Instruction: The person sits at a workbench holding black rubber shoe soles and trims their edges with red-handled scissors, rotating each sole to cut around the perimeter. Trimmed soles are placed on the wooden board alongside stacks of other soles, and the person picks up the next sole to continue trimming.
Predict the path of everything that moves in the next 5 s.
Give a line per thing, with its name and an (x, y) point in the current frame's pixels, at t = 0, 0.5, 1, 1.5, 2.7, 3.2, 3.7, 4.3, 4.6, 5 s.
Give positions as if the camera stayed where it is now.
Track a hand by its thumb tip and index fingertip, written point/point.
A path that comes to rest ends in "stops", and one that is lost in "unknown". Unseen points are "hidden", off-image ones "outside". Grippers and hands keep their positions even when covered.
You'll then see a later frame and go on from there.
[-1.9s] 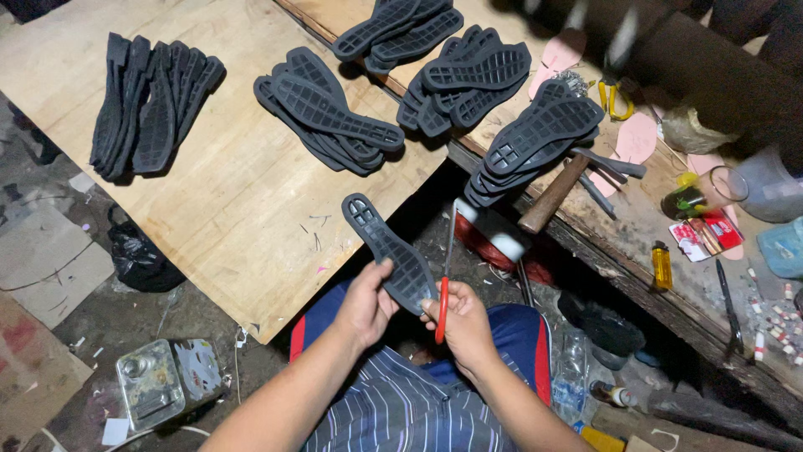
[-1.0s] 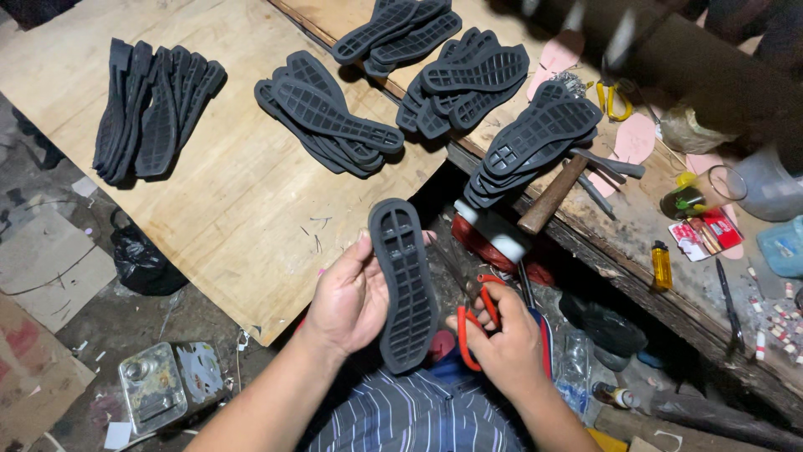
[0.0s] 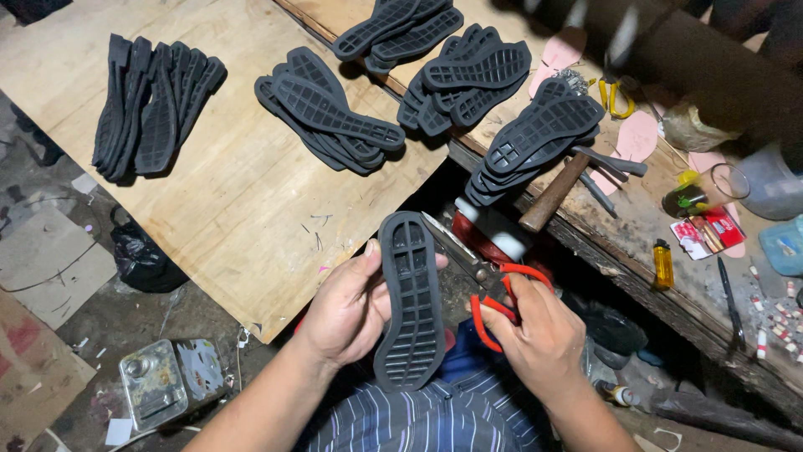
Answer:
black rubber shoe sole: (413, 300) (404, 301) (393, 303) (387, 308) (392, 329) (397, 277) (288, 289) (296, 274) (300, 276) (304, 265)
red-handled scissors: (487, 275) (493, 279) (498, 279) (506, 281) (506, 282) (527, 257) (485, 296) (489, 299) (489, 300) (494, 305)
left hand: (370, 244)/(420, 242) (369, 244)/(419, 251) (371, 240)/(419, 259) (374, 240)/(419, 269) (407, 268)/(428, 305) (451, 340)/(468, 303) (362, 282)/(347, 235) (356, 273)/(350, 229) (361, 274)/(354, 235) (366, 273)/(364, 231)
right hand: (478, 308)/(510, 274) (488, 311)/(517, 273) (497, 313)/(525, 277) (509, 314)/(533, 277) (492, 330)/(504, 281) (486, 298)/(482, 266) (475, 338)/(509, 292) (488, 338)/(513, 296) (486, 337)/(515, 296) (492, 342)/(521, 297)

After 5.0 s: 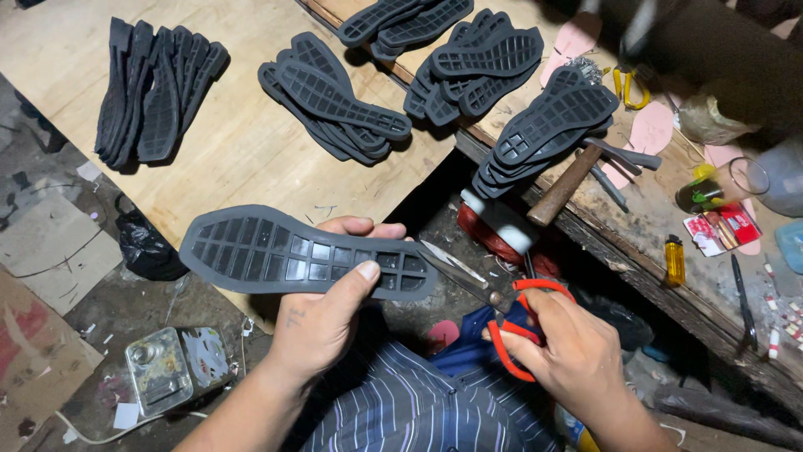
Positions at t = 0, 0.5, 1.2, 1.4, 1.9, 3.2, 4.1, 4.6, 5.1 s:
black rubber shoe sole: (306, 259) (319, 246) (332, 250) (332, 248) (340, 249) (351, 278) (406, 322) (421, 318) (420, 324)
red-handled scissors: (499, 301) (501, 308) (502, 310) (503, 309) (502, 313) (508, 285) (474, 281) (455, 332) (466, 318)
left hand: (369, 268)/(368, 224) (372, 267)/(376, 220) (379, 273)/(390, 231) (378, 273)/(388, 229) (388, 277)/(400, 237) (436, 315)/(428, 249) (404, 272)/(419, 238) (400, 268)/(403, 237) (398, 276)/(405, 242)
right hand: (497, 338)/(528, 294) (501, 346)/(528, 306) (501, 348)/(529, 307) (501, 348)/(530, 302) (506, 351)/(529, 311) (479, 332)/(477, 299) (468, 318)/(455, 281) (444, 365)/(435, 343) (459, 347)/(477, 313)

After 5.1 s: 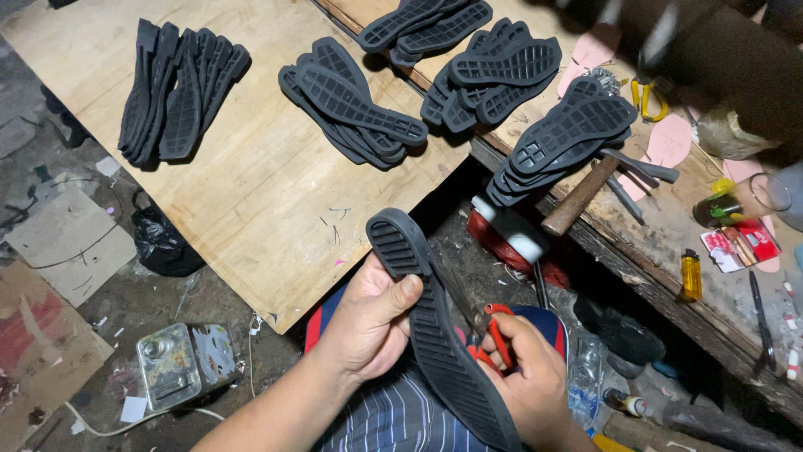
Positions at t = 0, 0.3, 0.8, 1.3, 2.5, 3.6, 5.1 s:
black rubber shoe sole: (434, 329) (441, 335) (438, 336) (443, 325) (434, 308) (393, 310) (406, 280)
red-handled scissors: (478, 325) (482, 320) (487, 324) (499, 311) (510, 320) (488, 331) (520, 322)
left hand: (414, 279)/(421, 246) (425, 288)/(432, 257) (424, 290)/(433, 258) (432, 287)/(441, 251) (415, 290)/(425, 266) (368, 217)/(446, 210) (400, 280)/(412, 232)
right hand: (470, 354)/(490, 321) (475, 350)/(494, 317) (475, 357)/(496, 317) (485, 350)/(512, 306) (494, 360)/(525, 312) (480, 363)/(477, 328) (498, 352)/(524, 309)

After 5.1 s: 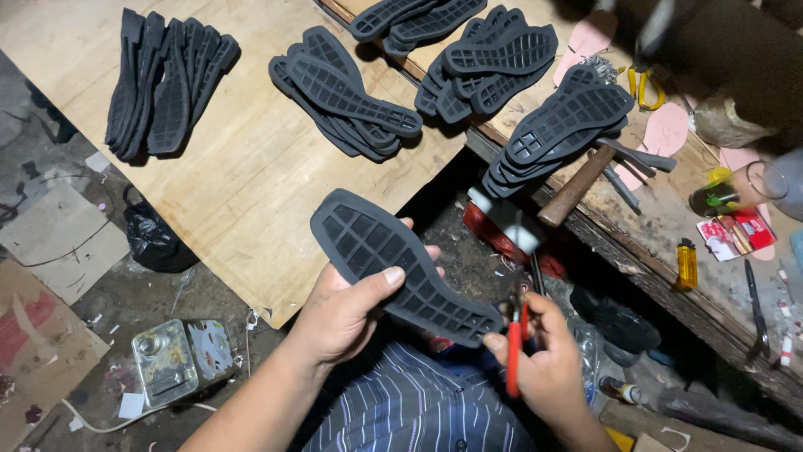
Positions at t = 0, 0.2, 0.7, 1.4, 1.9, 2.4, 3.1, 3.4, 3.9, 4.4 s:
black rubber shoe sole: (401, 274) (395, 290) (416, 338) (381, 259) (386, 260) (387, 262) (393, 268) (393, 269) (403, 277) (410, 282)
red-handled scissors: (517, 314) (512, 306) (537, 309) (501, 303) (491, 308) stops
left hand: (395, 274)/(407, 225) (409, 297)/(426, 272) (441, 342)/(445, 315) (379, 255)/(399, 234) (385, 256)/(401, 240) (384, 258)/(396, 243) (398, 269)/(406, 251) (395, 275)/(404, 263) (405, 281)/(418, 266) (414, 287)/(426, 274)
right hand: (495, 344)/(521, 301) (498, 345)/(495, 304) (482, 358)/(492, 284) (484, 343)/(518, 295) (486, 343)/(515, 301) (482, 347)/(513, 305) (478, 347)/(510, 304) (479, 348)/(511, 309) (483, 350)/(511, 307) (487, 349)/(514, 308)

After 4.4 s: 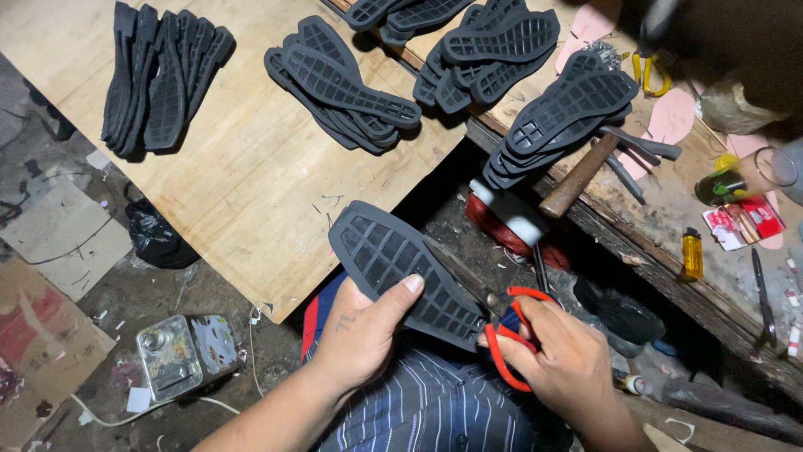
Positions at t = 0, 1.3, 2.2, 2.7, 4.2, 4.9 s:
black rubber shoe sole: (409, 276) (420, 290) (435, 314) (359, 245) (365, 240) (365, 243)
red-handled scissors: (496, 303) (506, 302) (507, 316) (498, 330) (498, 339) (494, 340)
left hand: (413, 281)/(426, 268) (420, 295)/(437, 279) (431, 304)/(442, 278) (371, 262)/(371, 233) (385, 270)/(388, 250) (387, 282)/(394, 260)
right hand: (488, 343)/(516, 301) (498, 340)/(523, 301) (468, 359)/(479, 306) (483, 379)/(504, 329) (487, 388)/(504, 333) (484, 393)/(499, 336)

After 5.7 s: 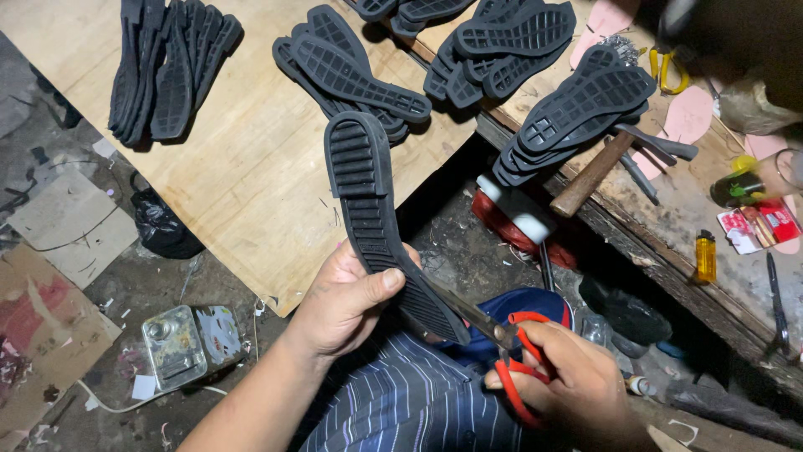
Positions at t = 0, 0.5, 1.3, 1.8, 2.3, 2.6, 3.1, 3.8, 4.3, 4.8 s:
black rubber shoe sole: (379, 241) (388, 243) (384, 260) (390, 257) (388, 258) (387, 239) (482, 311) (391, 264) (395, 278) (432, 324)
red-handled scissors: (504, 336) (503, 336) (497, 338) (497, 330) (494, 338) (528, 315) (542, 263) (463, 317) (473, 319) (520, 295)
left hand: (397, 277)/(400, 255) (390, 269)/(399, 242) (392, 275)/(407, 262) (396, 272)/(404, 254) (395, 275)/(403, 260) (394, 265)/(411, 242) (434, 326)/(466, 301) (377, 252)/(386, 222) (392, 268)/(408, 237) (427, 309)/(424, 300)
right hand: (491, 382)/(510, 331) (490, 385)/(507, 334) (484, 385)/(504, 335) (485, 378)/(503, 338) (488, 387)/(502, 339) (507, 361)/(518, 310) (502, 295)/(502, 264) (471, 350)/(473, 312) (476, 353)/(486, 318) (519, 361)/(488, 306)

